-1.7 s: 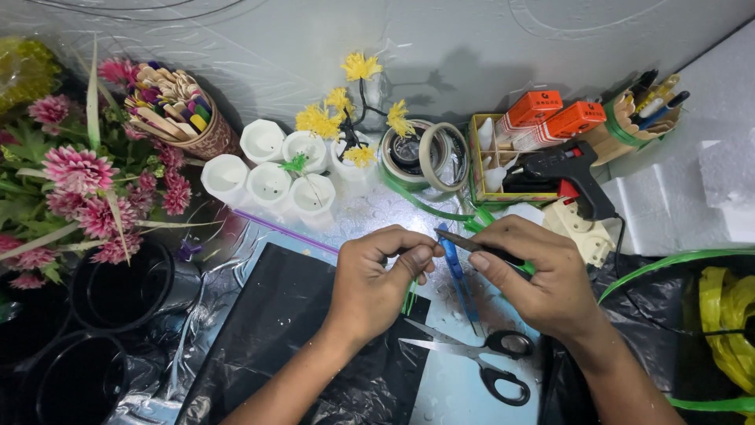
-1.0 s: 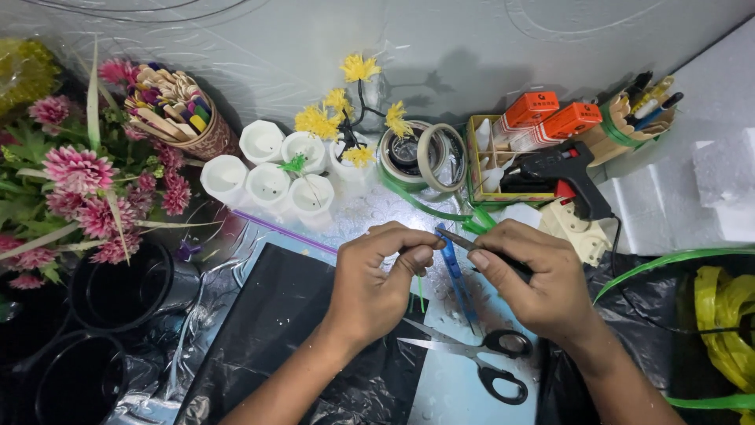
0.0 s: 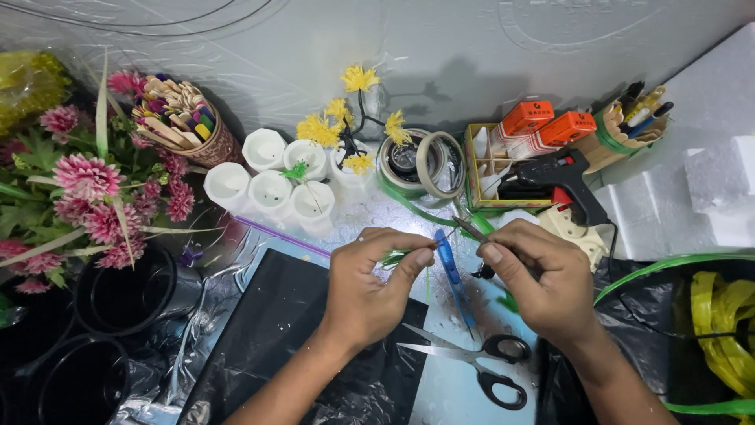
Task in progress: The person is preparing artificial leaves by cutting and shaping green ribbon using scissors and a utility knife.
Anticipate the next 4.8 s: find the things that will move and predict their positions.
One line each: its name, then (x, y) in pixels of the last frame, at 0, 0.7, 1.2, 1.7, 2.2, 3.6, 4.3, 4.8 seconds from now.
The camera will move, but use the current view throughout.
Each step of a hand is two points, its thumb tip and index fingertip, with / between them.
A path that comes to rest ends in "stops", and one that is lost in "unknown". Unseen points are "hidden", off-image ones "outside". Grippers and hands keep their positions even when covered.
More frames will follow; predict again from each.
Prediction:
green fringed ribbon tuft: (396, 256) (418, 256) (409, 282) (388, 190) (407, 193) (446, 220) (456, 223) (458, 228)
black and green pliers: (495, 246) (501, 241) (455, 287) (451, 317) (479, 251) (519, 273) stops
blue utility knife: (452, 270) (452, 270) (452, 270) (452, 270) (452, 270) (572, 247) (559, 248) (572, 235)
left hand: (428, 250)/(431, 244) (416, 247)/(417, 220) (413, 254)/(430, 244) (384, 223)/(392, 215) (390, 221)/(401, 212) (425, 250)/(432, 228) (433, 254)/(443, 239) (436, 258)/(446, 250)
right hand: (487, 238)/(476, 252) (506, 242)/(483, 261) (455, 266)/(435, 297) (450, 300)/(428, 327) (475, 262)/(489, 246) (547, 259)/(553, 238) (525, 256)/(534, 239) (541, 236)/(547, 226)

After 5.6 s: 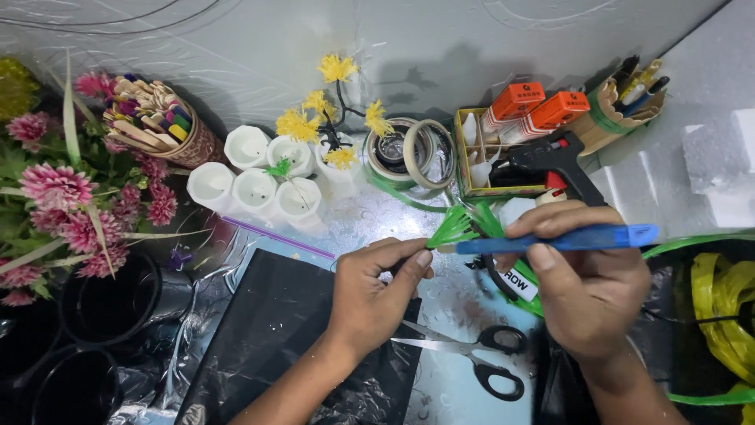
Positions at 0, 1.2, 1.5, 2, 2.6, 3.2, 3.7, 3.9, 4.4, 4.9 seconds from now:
green fringed ribbon tuft: (451, 228) (461, 241) (458, 238) (458, 236) (457, 237) (456, 234) (459, 239) (458, 239) (449, 230) (449, 230)
blue utility knife: (554, 241) (600, 205) (574, 239) (561, 234) (614, 224) (554, 240) (572, 219) (603, 210) (542, 256) (540, 249)
left hand: (426, 255)/(436, 253) (433, 263)/(443, 260) (431, 261)/(441, 259) (435, 266)/(444, 259) (432, 260)/(442, 261) (434, 264)/(442, 255) (436, 267)/(443, 258) (433, 264)/(442, 259) (426, 258)/(434, 250) (427, 258)/(436, 254)
right hand: (534, 247)/(542, 235) (577, 202)/(586, 195) (555, 250)/(562, 233) (535, 233)/(545, 227) (585, 224)/(604, 214) (535, 241)/(545, 234) (547, 214)/(557, 212) (576, 198)/(583, 203) (521, 254)/(535, 246) (518, 248)/(529, 238)

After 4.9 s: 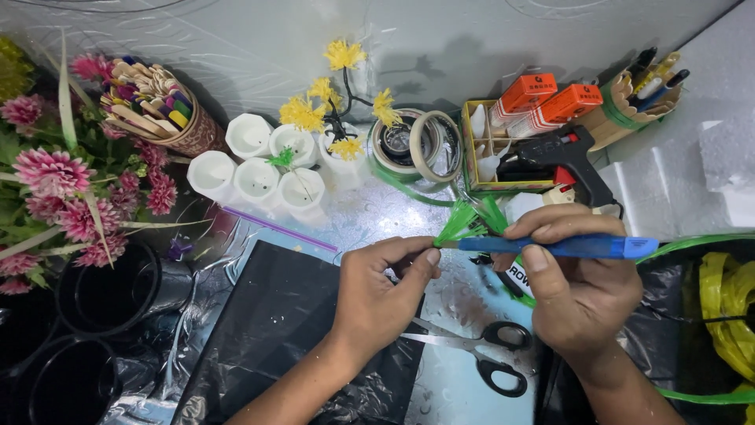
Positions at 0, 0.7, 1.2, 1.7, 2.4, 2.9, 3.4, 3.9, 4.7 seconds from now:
green fringed ribbon tuft: (457, 224) (457, 223) (459, 225) (450, 214) (448, 205) (454, 215) (467, 227) (459, 216) (463, 215)
blue utility knife: (554, 246) (558, 242) (565, 234) (585, 210) (557, 227) (554, 232) (579, 212) (592, 233) (552, 235)
left hand: (434, 253)/(443, 249) (434, 252)/(441, 244) (436, 256)/(441, 245) (427, 244)/(433, 236) (430, 239)/(432, 226) (436, 246)/(440, 236) (447, 254)/(452, 246) (439, 243)/(441, 237) (438, 249)/(440, 237)
right hand: (531, 244)/(542, 234) (536, 238)/(547, 231) (538, 229)/(553, 224) (587, 217)/(577, 190) (535, 233)/(524, 221) (533, 235)/(523, 228) (547, 212)/(543, 206) (564, 235)/(556, 230) (519, 233)/(516, 229)

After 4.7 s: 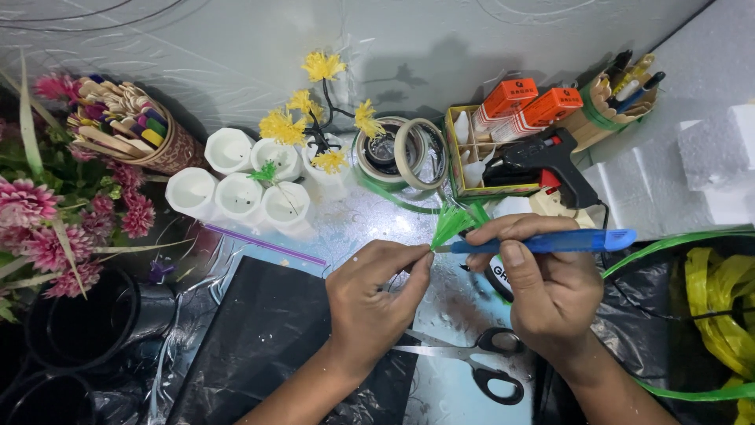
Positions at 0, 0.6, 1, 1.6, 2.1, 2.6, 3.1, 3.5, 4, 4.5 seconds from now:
blue utility knife: (540, 243) (558, 224) (600, 208) (543, 233) (587, 211) (549, 247) (611, 218) (549, 229) (606, 225) (551, 236)
right hand: (508, 242)/(504, 238) (529, 221)/(525, 217) (564, 196)/(563, 200) (515, 232)/(506, 231) (546, 202)/(550, 202) (515, 247)/(513, 241) (578, 207)/(575, 206) (524, 230)/(519, 227) (584, 224)/(579, 217) (526, 235)/(521, 234)

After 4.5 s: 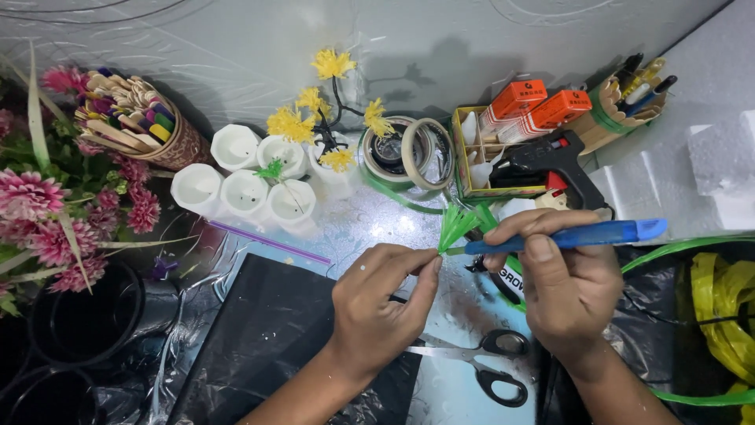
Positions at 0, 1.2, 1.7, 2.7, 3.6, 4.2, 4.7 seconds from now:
green fringed ribbon tuft: (455, 226) (457, 228) (455, 226) (458, 232) (460, 234) (464, 234) (467, 236)
blue utility knife: (562, 238) (564, 240) (560, 242) (634, 223) (565, 234) (567, 218) (581, 218)
left hand: (435, 263)/(437, 255) (437, 264)/(436, 254) (438, 264)/(437, 254) (441, 269)/(440, 259) (447, 271)/(445, 261) stops
right hand: (536, 237)/(531, 236) (539, 242)/(532, 241) (528, 241)/(527, 239) (606, 218)/(603, 217) (533, 234)/(530, 232) (536, 212)/(533, 216) (541, 209)/(543, 208)

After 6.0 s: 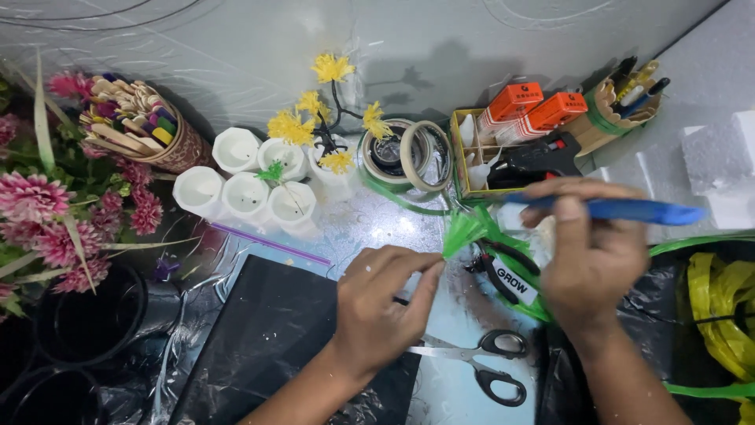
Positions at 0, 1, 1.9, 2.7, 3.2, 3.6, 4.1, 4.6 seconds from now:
blue utility knife: (602, 207) (557, 231) (552, 235) (570, 223) (628, 212) (574, 244) (570, 247) (557, 248)
right hand: (565, 196)/(569, 202) (529, 228)/(516, 223) (533, 237)/(519, 234) (544, 220)/(531, 223) (593, 204)/(587, 207) (546, 247)/(537, 245) (541, 247)/(531, 245) (528, 246)/(519, 244)

